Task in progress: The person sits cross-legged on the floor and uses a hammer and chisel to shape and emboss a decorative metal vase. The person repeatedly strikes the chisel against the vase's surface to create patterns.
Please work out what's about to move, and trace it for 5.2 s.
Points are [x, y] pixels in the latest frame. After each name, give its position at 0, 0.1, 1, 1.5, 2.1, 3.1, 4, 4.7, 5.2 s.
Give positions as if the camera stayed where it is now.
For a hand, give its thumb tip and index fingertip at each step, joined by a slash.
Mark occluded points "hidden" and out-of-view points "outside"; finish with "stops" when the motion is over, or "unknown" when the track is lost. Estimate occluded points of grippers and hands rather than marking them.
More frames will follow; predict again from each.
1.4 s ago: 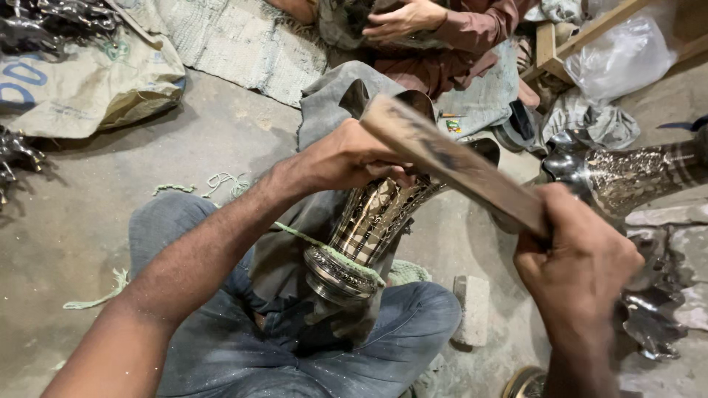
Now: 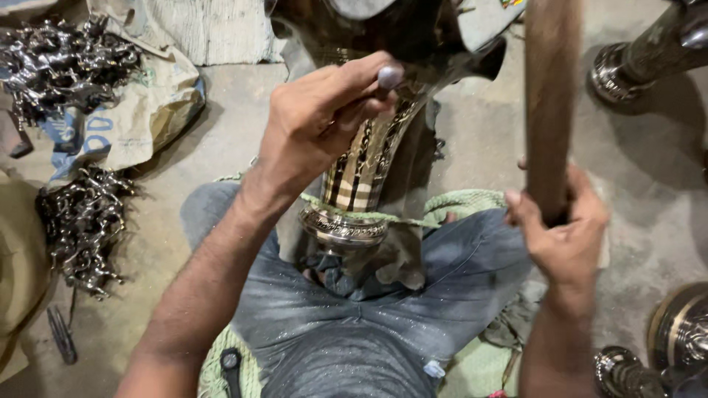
wooden mallet stick: [551, 105] [544, 103] [503, 67] [538, 66] [546, 75] [499, 121] [506, 131] [495, 127] [545, 156]
steel chisel: [385, 82] [391, 85] [398, 79] [401, 81] [400, 76] [463, 126] stops
left hand: [388, 101]/[392, 58] [393, 102]/[398, 60] [396, 102]/[393, 64] [397, 105]/[397, 62] [398, 104]/[398, 64] [456, 128]/[487, 121] [460, 121]/[470, 118] [444, 125]/[481, 103] [441, 129]/[480, 111]
right hand: [513, 192]/[524, 175] [525, 186]/[533, 166] [552, 122]/[561, 91] [574, 123]/[563, 95] [580, 135]/[573, 110] [445, 174]/[467, 161] [430, 193]/[448, 181] [450, 192]/[460, 192] [454, 193]/[466, 189]

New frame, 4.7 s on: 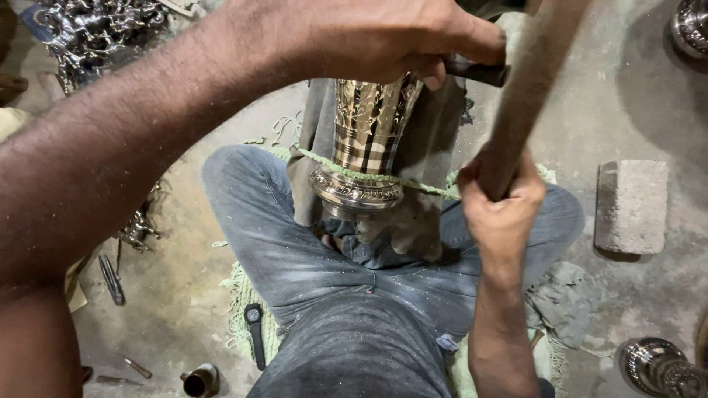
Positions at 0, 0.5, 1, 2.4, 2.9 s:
wooden mallet stick: [531, 88] [595, 123] [525, 91] [546, 106] [614, 135]
left hand: [451, 82]/[497, 53] [447, 87]/[495, 63] [447, 91]/[494, 72] [447, 77]/[481, 57] [447, 76]/[487, 47]
right hand: [471, 167]/[482, 167] [476, 168]/[490, 164] [475, 172]/[487, 161] [493, 178]/[505, 163] [502, 167]/[514, 159]

